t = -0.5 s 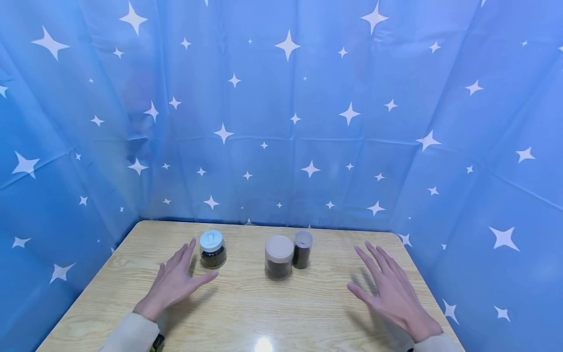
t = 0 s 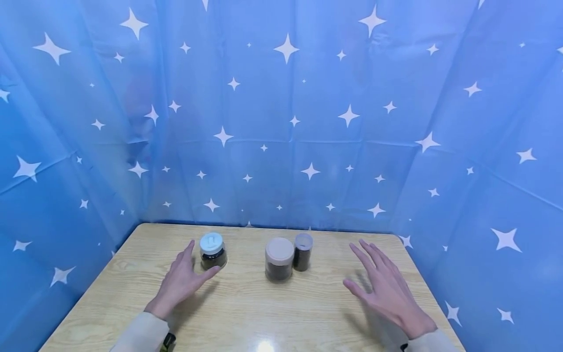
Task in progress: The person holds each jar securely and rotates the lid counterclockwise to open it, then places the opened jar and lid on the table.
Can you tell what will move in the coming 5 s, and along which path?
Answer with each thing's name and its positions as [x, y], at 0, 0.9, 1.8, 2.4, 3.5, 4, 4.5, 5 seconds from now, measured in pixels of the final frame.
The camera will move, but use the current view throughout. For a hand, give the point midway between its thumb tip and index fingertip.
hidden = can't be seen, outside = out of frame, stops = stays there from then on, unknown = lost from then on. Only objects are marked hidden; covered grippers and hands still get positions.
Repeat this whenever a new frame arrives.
small dark jar with light blue lid: [212, 251] [212, 250] [213, 250] [213, 250] [222, 254] [228, 257] [234, 260] [241, 267]
left hand: [211, 253] [219, 251] [222, 252] [223, 252] [232, 256] [239, 260] [246, 264] [254, 270]
right hand: [355, 263] [338, 256] [328, 254] [323, 255] [314, 259] [307, 260] [301, 263] [298, 266]

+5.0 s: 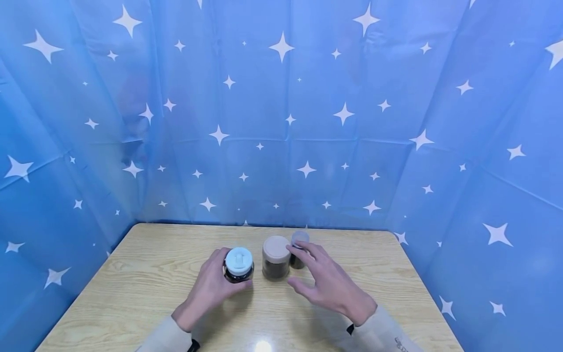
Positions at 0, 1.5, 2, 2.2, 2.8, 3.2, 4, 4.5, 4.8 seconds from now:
small dark jar with light blue lid: [238, 265] [260, 283] [268, 286] [270, 288] [273, 290] [275, 288] [277, 291] stops
left hand: [251, 269] [273, 288] [279, 288] [280, 286] [283, 291] [288, 290] [291, 293] [292, 296] [293, 297]
right hand: [295, 263] [275, 277] [270, 282] [269, 283] [271, 285] [273, 284] [275, 287] stops

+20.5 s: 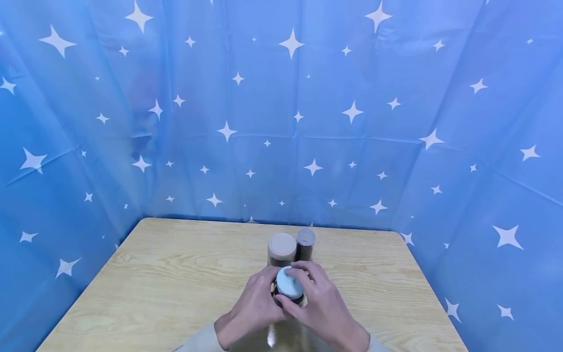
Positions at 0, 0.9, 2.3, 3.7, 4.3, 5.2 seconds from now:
small dark jar with light blue lid: [289, 286] [289, 289] [291, 292] [289, 276] stops
left hand: [300, 291] [300, 293] [306, 297] [301, 280] [299, 274] [303, 278]
right hand: [289, 285] [288, 288] [296, 295] [292, 274] [290, 268] [293, 274]

